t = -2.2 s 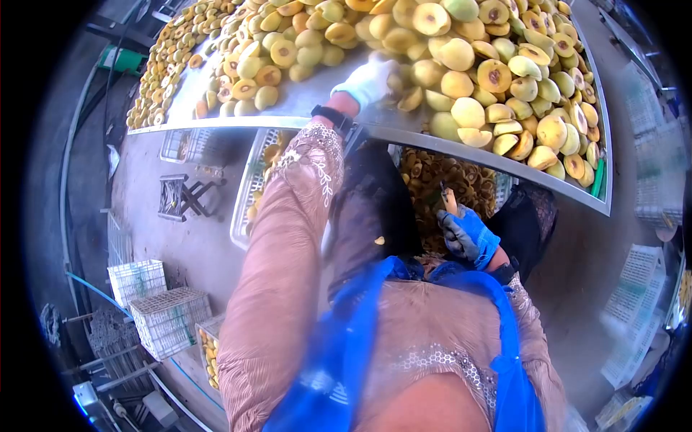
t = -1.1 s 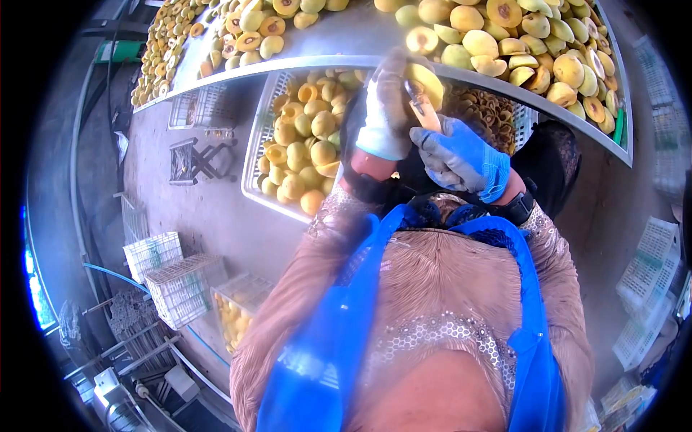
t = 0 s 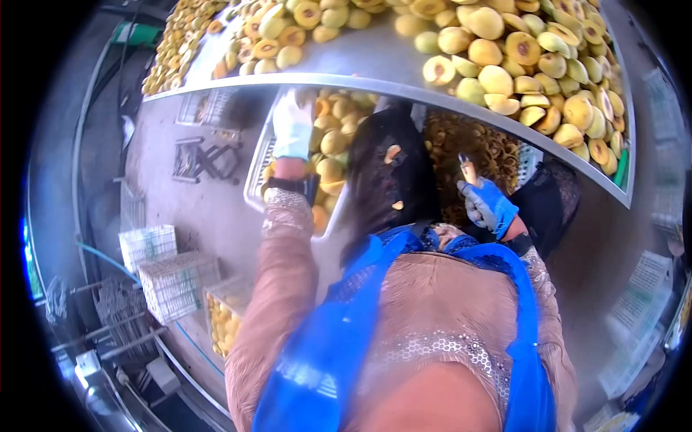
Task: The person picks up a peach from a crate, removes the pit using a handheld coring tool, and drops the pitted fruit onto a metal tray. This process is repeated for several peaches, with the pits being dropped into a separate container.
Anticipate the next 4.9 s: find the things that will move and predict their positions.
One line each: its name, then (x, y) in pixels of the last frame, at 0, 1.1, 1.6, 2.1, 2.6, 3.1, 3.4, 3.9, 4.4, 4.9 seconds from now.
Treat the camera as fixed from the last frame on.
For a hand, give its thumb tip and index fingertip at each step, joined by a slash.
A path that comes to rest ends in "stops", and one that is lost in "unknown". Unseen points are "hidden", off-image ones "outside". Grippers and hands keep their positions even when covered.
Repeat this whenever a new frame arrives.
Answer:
wooden-handled coring tool: (468, 172) (470, 144) (465, 165) (464, 156) (471, 167) (469, 162) (482, 156) (445, 132) (450, 139) (448, 161)
yellow peach half: (439, 71) (447, 107) (455, 130) (394, 107) hidden hidden hidden hidden hidden hidden
yellow peach half: (409, 25) (409, 25) (409, 25) (409, 25) (409, 25) (415, 36) (390, 46) (422, 104) (425, 114) (441, 138)
left hand: (316, 98)/(307, 87) (443, 87)/(447, 89) (453, 109)/(465, 113) (410, 119)/(398, 93) (359, 40)/(346, 28) (409, 52)/(409, 31) (384, 34)/(400, 34) (395, 72)/(417, 77) (398, 85)/(424, 82) (425, 101)/(448, 118)
right hand: (460, 184)/(467, 191) (451, 160)/(454, 167) (448, 195)/(438, 189) (461, 182)/(463, 194) (462, 175)/(472, 189) (461, 172)/(469, 188) (472, 170)/(479, 181) (429, 149)/(438, 161) (435, 156)/(438, 161) (434, 192)/(431, 175)

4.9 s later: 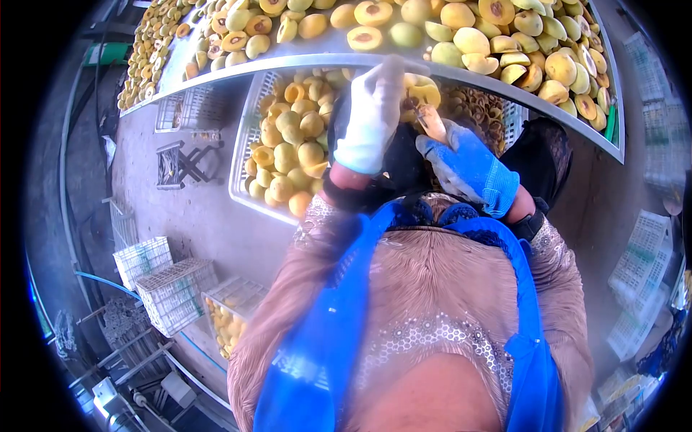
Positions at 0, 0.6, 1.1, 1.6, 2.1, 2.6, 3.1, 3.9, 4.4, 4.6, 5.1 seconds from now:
wooden-handled coring tool: (429, 120) (435, 123) (435, 121) (435, 120) (440, 117) (440, 117) (434, 115) (425, 129) (413, 138) (406, 142) (415, 144)
yellow peach half: (418, 95) (417, 101) (427, 100) (422, 101) (427, 99) (427, 99) (424, 93) (416, 113) (414, 110) (415, 116) (326, 110)
left hand: (397, 57)/(424, 76) (406, 68)/(429, 77) (417, 61)/(431, 76) (420, 61)/(438, 84) (428, 63)/(435, 72) (421, 65)/(423, 74) (418, 69)/(416, 69) (411, 85)/(413, 81) (402, 75)/(411, 84) (395, 81)/(414, 87) (313, 109)/(309, 100)
right hand: (418, 153)/(413, 138) (420, 141)/(425, 143) (423, 143)/(420, 148) (424, 137)/(421, 142) (427, 133)/(435, 143) (428, 137)/(439, 150) (425, 133)/(435, 152) (431, 144)/(432, 161) (416, 145)/(417, 165) (414, 150)/(413, 171) (426, 154)/(430, 173)

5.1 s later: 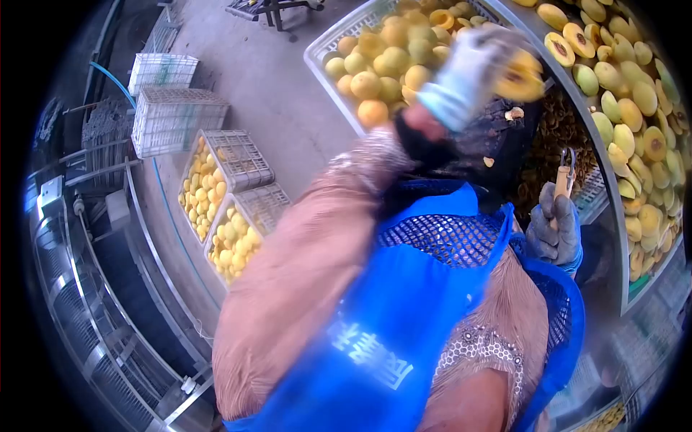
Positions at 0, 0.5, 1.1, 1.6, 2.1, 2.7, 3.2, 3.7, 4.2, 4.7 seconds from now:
wooden-handled coring tool: (563, 179) (561, 178) (561, 183) (572, 199) (561, 184) (568, 194) (601, 206) (639, 179) (615, 175) (620, 184)
yellow peach half: (559, 49) (559, 49) (559, 49) (559, 49) (559, 49) (559, 49) (596, 68) (590, 163) (573, 162) (568, 166)
left hand: (513, 65)/(516, 54) (400, 79)/(400, 57) (440, 92)/(434, 65) (423, 79)/(415, 54) (439, 71)/(429, 46) (565, 36)/(565, 11) (624, 80)/(609, 69) (606, 170)/(605, 154) (587, 170)/(590, 155) (590, 145)/(591, 160)
right hand: (565, 195)/(552, 209) (558, 189)/(548, 201) (555, 194)/(546, 203) (566, 206)/(556, 216) (555, 193)/(546, 203) (563, 204)/(552, 212) (590, 216)/(578, 217) (620, 177)/(614, 180) (595, 176)/(593, 177) (600, 183)/(595, 182)

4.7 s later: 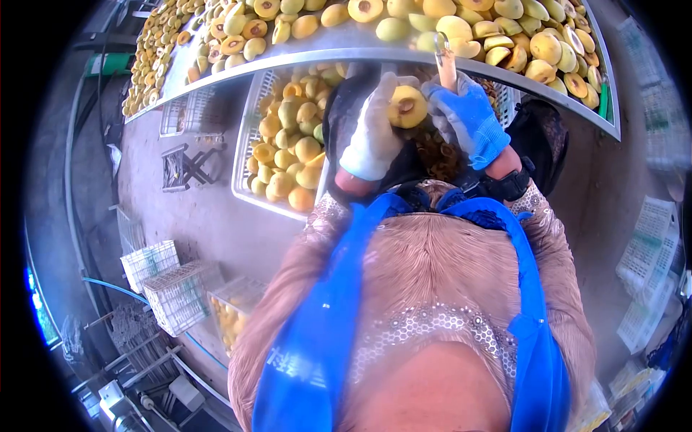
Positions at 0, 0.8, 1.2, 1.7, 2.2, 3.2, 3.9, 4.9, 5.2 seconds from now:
wooden-handled coring tool: (446, 65) (418, 109) (418, 110) (437, 87) (430, 99) (419, 117) (420, 128) (424, 126) (433, 117)
yellow peach half: (407, 107) (406, 95) (409, 95) (414, 84) (400, 79) (427, 90) (303, 194) hidden hidden
left hand: (388, 79)/(415, 81) (381, 62)/(405, 72) (390, 66)/(411, 76) (390, 73)/(413, 59) (376, 53)/(401, 59) (418, 60)/(431, 69) (291, 191)/(289, 180) (324, 175)/(305, 154) (307, 130)/(292, 113)
right hand: (427, 88)/(430, 90) (408, 126)/(402, 131) (410, 130)/(412, 132) (417, 101)/(419, 100) (418, 118)/(413, 114) (430, 122)/(429, 144) (424, 136)/(427, 151) (425, 140)/(430, 149) (431, 131)/(439, 140)

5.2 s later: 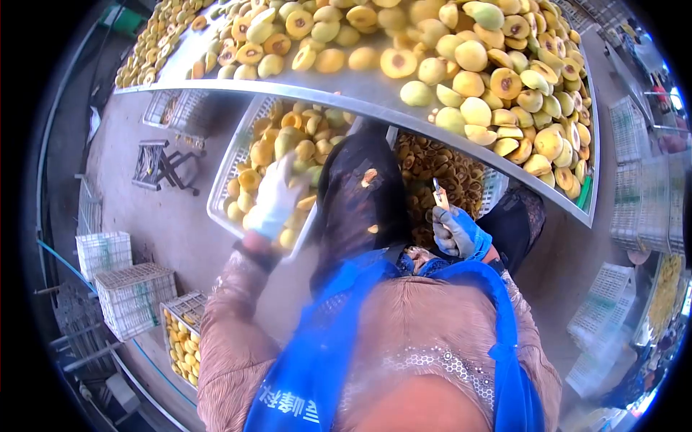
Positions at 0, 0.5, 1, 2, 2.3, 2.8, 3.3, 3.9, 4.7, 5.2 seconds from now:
wooden-handled coring tool: (440, 198) (468, 202) (471, 178) (446, 190) (439, 198) (425, 206) (427, 197) (412, 181) (444, 188) (428, 144)
yellow peach half: (398, 63) (403, 59) (412, 71) (438, 162) (447, 164) (345, 139) hidden hidden hidden hidden
yellow peach half: (304, 58) (304, 58) (304, 58) (304, 58) (304, 58) (304, 58) (304, 58) (304, 58) (325, 67) (379, 76)
left hand: (313, 178)/(299, 155) (405, 64)/(396, 38) (423, 66)/(415, 56) (432, 137)/(443, 137) (452, 141)/(449, 138) (333, 131)/(330, 118) (246, 160)/(241, 157) (245, 149)/(245, 149) (326, 62)/(315, 51) (377, 78)/(379, 62)
right hand: (436, 211)/(440, 220) (462, 214)/(465, 228) (463, 193)/(463, 204) (436, 208)/(436, 217) (440, 208)/(436, 226) (436, 217)/(434, 231) (431, 206)/(428, 219) (414, 194)/(417, 204) (440, 197)/(442, 210) (421, 163)/(422, 181)

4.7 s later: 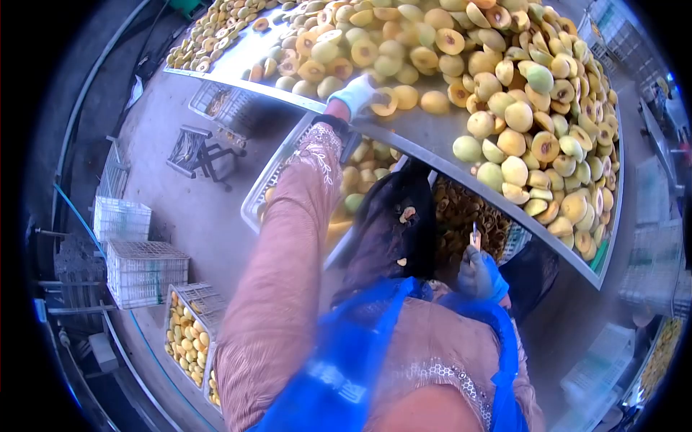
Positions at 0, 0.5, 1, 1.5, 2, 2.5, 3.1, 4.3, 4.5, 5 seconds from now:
wooden-handled coring tool: (475, 239) (473, 203) (476, 221) (478, 234) (486, 241) (478, 239) (465, 241) (442, 228) (438, 232) (460, 230)
yellow peach half: (383, 102) (437, 128) (464, 188) (464, 204) (473, 206) (479, 208) (487, 210) hidden hidden hidden
white plastic crate of peaches: (344, 184) (344, 184) (344, 184) (344, 184) (344, 184) (344, 184) (344, 184) (313, 193) (307, 191) (317, 177)
left hand: (385, 98)/(376, 84) (438, 133)/(441, 117) (464, 170)/(468, 170) (473, 170)/(492, 183) (480, 188)/(482, 190) (484, 196)/(488, 189) (492, 205)/(486, 204) (257, 202)/(252, 200) (259, 200)/(256, 200) (287, 134)/(278, 131)
right hand: (469, 246)/(469, 258) (464, 220)/(462, 235) (457, 239)/(456, 244) (466, 249)/(466, 257) (470, 254)/(469, 264) (480, 248)/(472, 267) (471, 248)/(463, 267) (447, 238)/(443, 251) (442, 237)/(437, 250) (456, 242)/(453, 253)

